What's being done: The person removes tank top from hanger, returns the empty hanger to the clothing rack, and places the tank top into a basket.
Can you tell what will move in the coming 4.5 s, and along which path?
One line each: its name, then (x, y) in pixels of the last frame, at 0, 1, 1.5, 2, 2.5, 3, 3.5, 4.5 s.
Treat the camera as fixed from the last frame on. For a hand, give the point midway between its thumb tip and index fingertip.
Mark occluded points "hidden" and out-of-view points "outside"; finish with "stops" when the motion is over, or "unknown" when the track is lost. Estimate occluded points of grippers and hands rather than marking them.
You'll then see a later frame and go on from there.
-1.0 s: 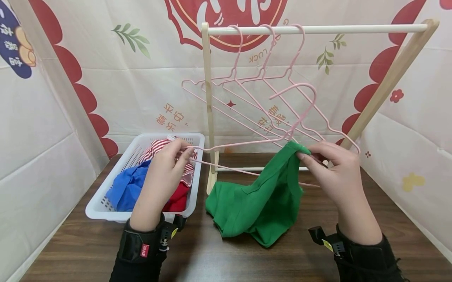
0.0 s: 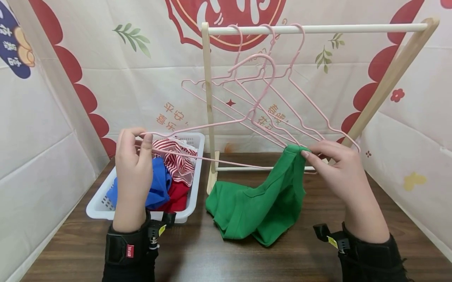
green tank top: (263, 204) (266, 203) (266, 204) (265, 219) stops
pink wire hanger: (242, 138) (223, 134) (213, 130) (223, 134) (235, 139) (245, 139) (252, 142) (291, 136)
left hand: (157, 135) (139, 132) (129, 132) (135, 132) (147, 134) (158, 135) (167, 136) (188, 145)
right hand: (311, 154) (327, 154) (327, 153) (326, 148) (309, 157) (314, 167) (319, 165) (363, 170)

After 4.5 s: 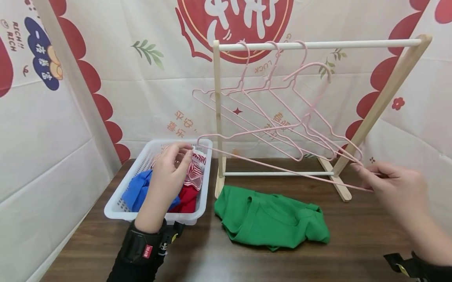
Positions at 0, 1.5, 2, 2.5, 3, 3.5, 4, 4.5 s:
pink wire hanger: (295, 143) hidden hidden hidden (355, 104) (326, 103) (310, 107) (307, 108)
left hand: (200, 150) (266, 183) (272, 189) (270, 186) (275, 186) (278, 183) (275, 184) (273, 184)

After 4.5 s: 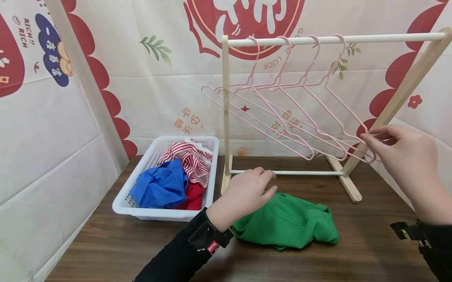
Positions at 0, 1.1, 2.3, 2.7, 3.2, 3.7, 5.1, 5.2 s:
green tank top: (285, 222) (285, 222) (279, 219) (279, 221) (280, 214) (266, 207) (262, 218) (260, 216)
left hand: (282, 183) (271, 194) (264, 210) (257, 208) (259, 192) (267, 175) (277, 219) (275, 214)
right hand: (376, 136) (322, 170) (301, 207) (302, 209) (306, 202) stops

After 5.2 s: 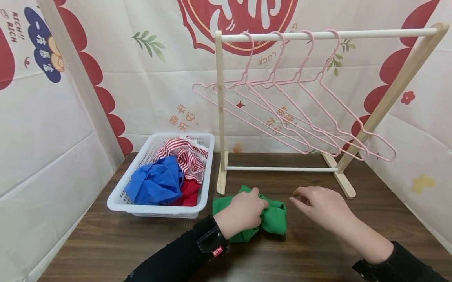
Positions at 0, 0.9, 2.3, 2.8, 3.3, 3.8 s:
green tank top: (254, 213) (234, 171) (181, 170) (189, 178) stops
left hand: (269, 211) (234, 158) (174, 157) (193, 172) (201, 178) (202, 183)
right hand: (299, 199) (295, 189) (275, 177) (274, 179) stops

